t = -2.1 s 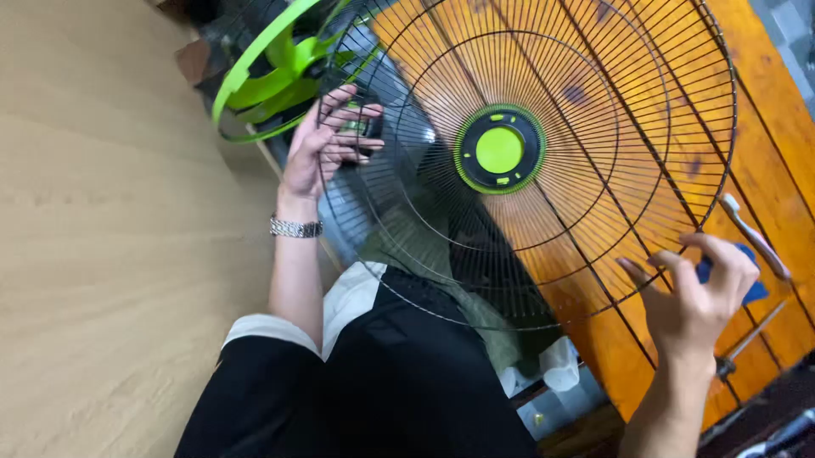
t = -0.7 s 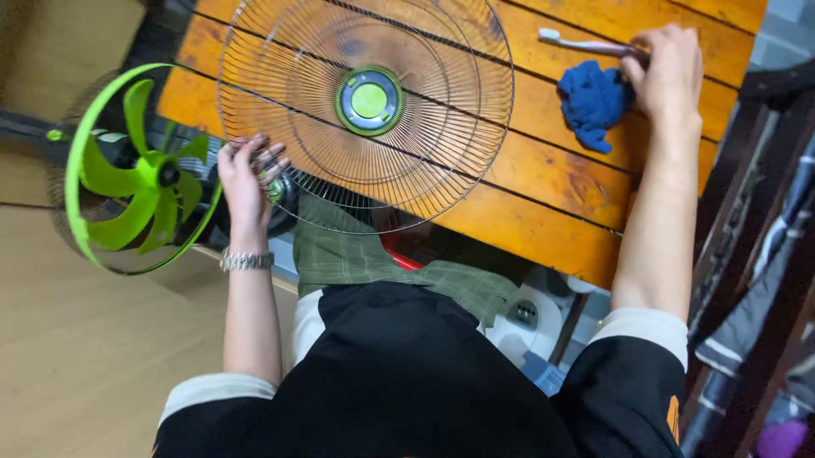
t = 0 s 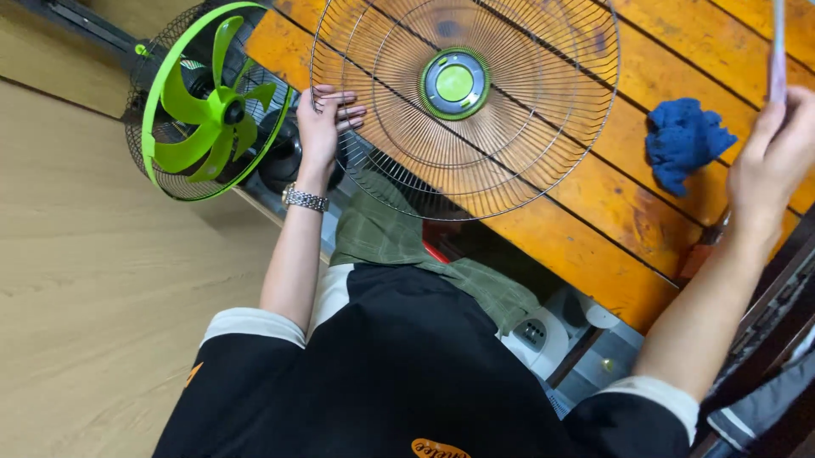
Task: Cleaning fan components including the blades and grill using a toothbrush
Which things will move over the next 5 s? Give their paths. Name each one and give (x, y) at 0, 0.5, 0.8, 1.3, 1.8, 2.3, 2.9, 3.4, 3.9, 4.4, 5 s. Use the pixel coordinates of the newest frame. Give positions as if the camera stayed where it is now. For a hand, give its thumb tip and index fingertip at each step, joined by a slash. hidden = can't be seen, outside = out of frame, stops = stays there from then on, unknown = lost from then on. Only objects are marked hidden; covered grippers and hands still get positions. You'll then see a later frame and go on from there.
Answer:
round wire fan grill with green hub: (455, 83) (464, 73) (464, 68) (460, 68) (462, 68) (461, 69) (470, 73) (474, 73) (487, 85) stops
pink and white toothbrush: (778, 53) (472, 129) (454, 116) (434, 140) (450, 129) (432, 148) (434, 144) (437, 143) (460, 139) (643, 185) (695, 176)
left hand: (331, 96)/(331, 92) (334, 86)/(341, 83) (331, 79)/(344, 78) (333, 80)/(340, 74) (338, 83)/(341, 73) (339, 82)/(341, 72) (351, 82)/(346, 65) (353, 77)/(348, 59) (358, 63)/(362, 51) (372, 74)/(366, 62) (373, 76)/(369, 65)
right hand: (781, 102)/(773, 101) (502, 165)/(494, 142) (479, 152)/(472, 128) (464, 171)/(454, 147) (477, 161)/(470, 137) (463, 174)/(454, 154) (469, 174)/(455, 158) (467, 178)/(456, 168) (477, 177)/(473, 157) (629, 230)/(627, 216) (693, 213)/(687, 210)

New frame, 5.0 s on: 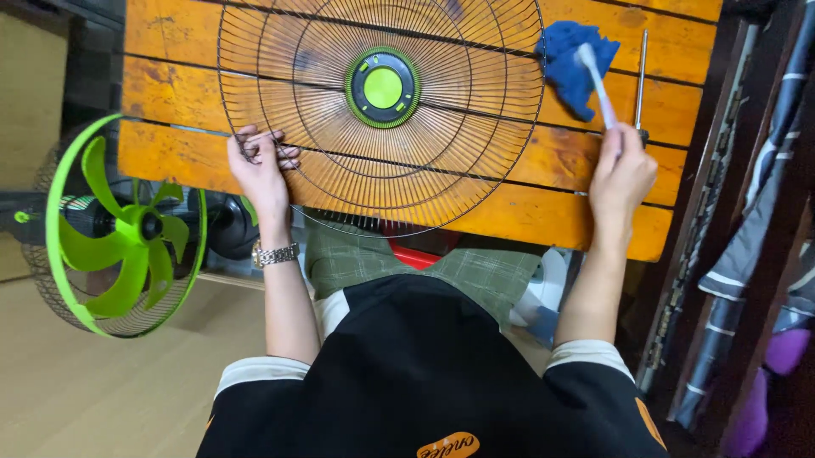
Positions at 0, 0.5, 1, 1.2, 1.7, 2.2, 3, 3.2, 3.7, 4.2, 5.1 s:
round wire fan grill with green hub: (382, 88) (395, 73) (396, 70) (394, 69) (396, 72) stops
pink and white toothbrush: (604, 100) (498, 150) (448, 139) (476, 116) (433, 157) (457, 142) (411, 133) (402, 133) (406, 191) (428, 177) (436, 154)
left hand: (265, 137)/(255, 129) (293, 139)/(275, 132) (289, 153)/(274, 139) (286, 154)/(272, 140) (292, 148)/(275, 135) (302, 141)/(267, 133) (393, 172)/(368, 132) (392, 171)/(367, 132) (391, 180)/(365, 135) (391, 178)/(381, 139) (391, 173)/(381, 140)
right hand: (616, 131)/(611, 128) (524, 176)/(524, 175) (457, 167)/(457, 151) (490, 146)/(488, 124) (449, 184)/(448, 165) (480, 169)/(474, 148) (431, 162)/(414, 138) (419, 163)/(402, 134) (431, 219)/(410, 198) (449, 211)/(429, 177) (456, 185)/(444, 159)

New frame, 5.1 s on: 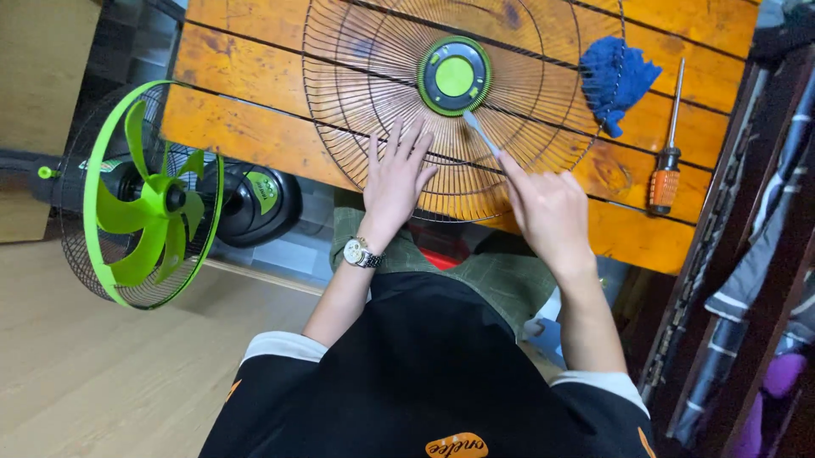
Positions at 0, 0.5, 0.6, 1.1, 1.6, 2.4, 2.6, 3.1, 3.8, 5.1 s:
pink and white toothbrush: (494, 150) (499, 161) (489, 154) (474, 173) (506, 154) (550, 163) (549, 170) (560, 180) (628, 185) (621, 173)
left hand: (439, 167)/(432, 135) (438, 167)/(433, 135) (437, 168)/(434, 136) (438, 168)/(433, 135) (437, 167)/(432, 135) (438, 167)/(434, 134) (438, 169)/(435, 132) (445, 171)/(420, 121) (441, 171)/(426, 127) (438, 173)/(428, 137)
right hand: (510, 182)/(501, 156) (516, 191)/(505, 167) (504, 182)/(493, 159) (489, 199)/(486, 184) (514, 171)/(529, 170) (564, 189)/(563, 170) (560, 196)/(562, 178) (579, 212)/(565, 210) (609, 204)/(591, 215) (603, 203)/(585, 206)

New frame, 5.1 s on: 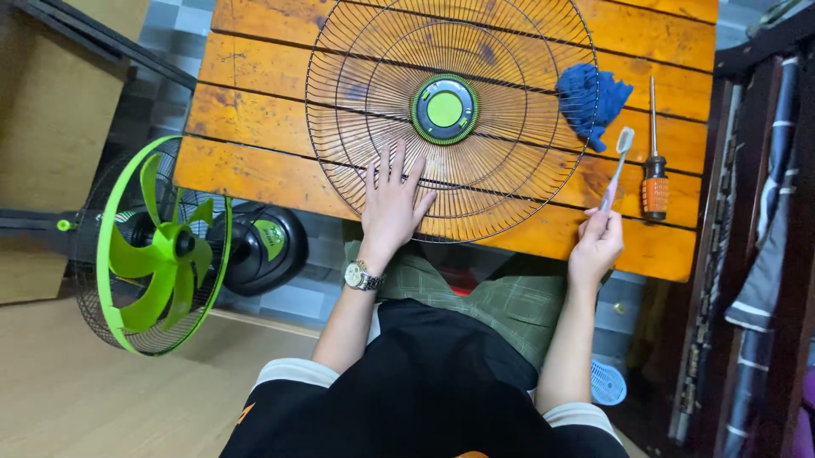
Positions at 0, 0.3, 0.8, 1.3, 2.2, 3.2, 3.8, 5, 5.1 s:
pink and white toothbrush: (614, 182) (607, 181) (586, 181) (500, 196) (441, 210) (455, 179) (462, 177) (479, 182) (482, 181)
left hand: (436, 193)/(423, 161) (435, 194)/(424, 162) (419, 197)/(412, 164) (390, 183)/(389, 139) (437, 211)/(407, 165) (443, 219)/(415, 182) stops
right hand: (601, 212)/(584, 217) (598, 212)/(582, 214) (593, 213)/(579, 205) (521, 225)/(511, 204) (465, 228)/(451, 215) (477, 205)/(462, 183) (479, 203)/(467, 185) (496, 208)/(484, 185) (498, 206)/(488, 185)

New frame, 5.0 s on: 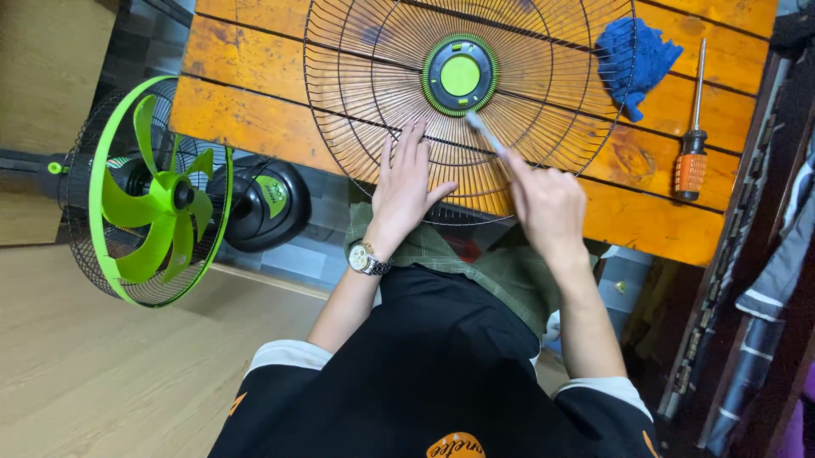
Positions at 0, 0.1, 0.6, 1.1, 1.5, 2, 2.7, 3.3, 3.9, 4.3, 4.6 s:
round wire fan grill with green hub: (460, 75) (460, 75) (459, 75) (461, 74) (462, 76) (462, 75) (461, 75) (463, 76) (480, 95) (473, 80) (465, 65)
pink and white toothbrush: (499, 149) (503, 148) (494, 161) (493, 150) (494, 160) (500, 150) (515, 166) (529, 186) (513, 164) (489, 141) (482, 132)
left hand: (457, 187)/(429, 147) (457, 188)/(430, 148) (458, 186)/(430, 148) (457, 187)/(430, 146) (458, 188)/(430, 146) (458, 187)/(431, 146) (458, 186)/(431, 146) (456, 188)/(432, 148) (414, 184)/(408, 134) (445, 178)/(424, 133) (461, 165)/(441, 134)
right hand: (516, 179)/(505, 153) (518, 177)/(509, 153) (510, 190)/(497, 167) (511, 179)/(501, 154) (509, 191)/(500, 167) (518, 179)/(506, 156) (533, 197)/(523, 179) (544, 213)/(534, 196) (528, 193)/(523, 170) (506, 174)/(502, 152) (496, 161)/(492, 137)

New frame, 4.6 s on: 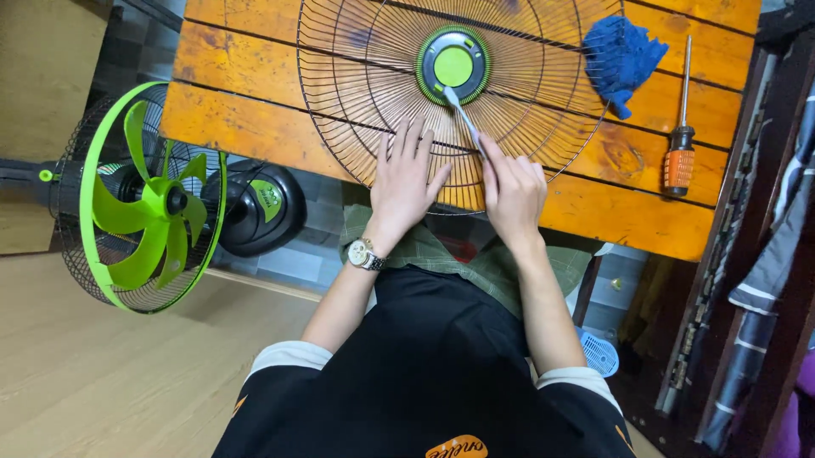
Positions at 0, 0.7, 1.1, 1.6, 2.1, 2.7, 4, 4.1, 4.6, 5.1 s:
pink and white toothbrush: (472, 132) (464, 140) (490, 133) (467, 133) (459, 144) (455, 153) (458, 177) (474, 177) (474, 139) (477, 174)
left hand: (452, 165)/(432, 134) (454, 174)/(432, 136) (457, 171)/(434, 136) (462, 177)/(435, 134) (461, 179)/(430, 133) (458, 181)/(422, 116) stops
right hand: (487, 161)/(482, 137) (477, 167)/(467, 141) (513, 157)/(498, 137) (485, 157)/(470, 137) (469, 168)/(460, 149) (468, 175)/(459, 164) (473, 205)/(473, 198) (490, 201)/(484, 190) (487, 170)/(480, 158) (494, 197)/(486, 187)

